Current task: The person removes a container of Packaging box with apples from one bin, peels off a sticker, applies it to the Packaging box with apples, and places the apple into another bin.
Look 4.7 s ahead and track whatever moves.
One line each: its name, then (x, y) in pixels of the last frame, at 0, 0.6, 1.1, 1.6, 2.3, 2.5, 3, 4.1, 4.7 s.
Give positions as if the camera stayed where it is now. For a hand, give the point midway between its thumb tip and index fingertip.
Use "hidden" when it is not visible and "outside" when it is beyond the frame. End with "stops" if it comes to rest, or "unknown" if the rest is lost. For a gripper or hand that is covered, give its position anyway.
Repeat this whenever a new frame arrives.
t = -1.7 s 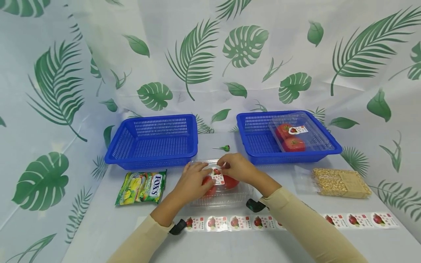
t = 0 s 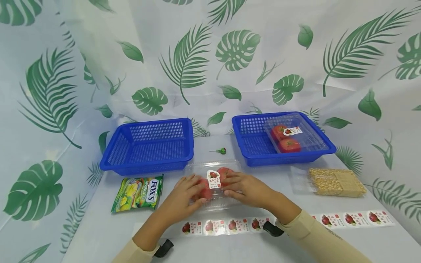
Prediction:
clear plastic box of apples: (214, 187) (215, 187) (216, 187) (216, 187) (216, 188) (216, 189) (217, 195) (219, 190) (218, 168)
left hand: (214, 192) (195, 191) (195, 199) (196, 202) (194, 200) (192, 199) (190, 197) (192, 177) (202, 170)
right hand: (231, 189) (233, 172) (228, 165) (231, 163) (242, 165) (242, 169) (250, 180) (257, 181) (258, 170)

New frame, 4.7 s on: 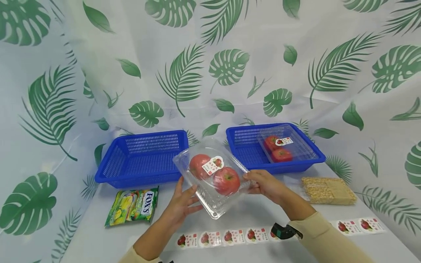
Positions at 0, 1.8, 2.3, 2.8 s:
clear plastic box of apples: (212, 176) (240, 145) stops
left hand: (197, 178) (226, 137) (224, 138) (222, 138)
right hand: (251, 178) (304, 141) (300, 141) unknown

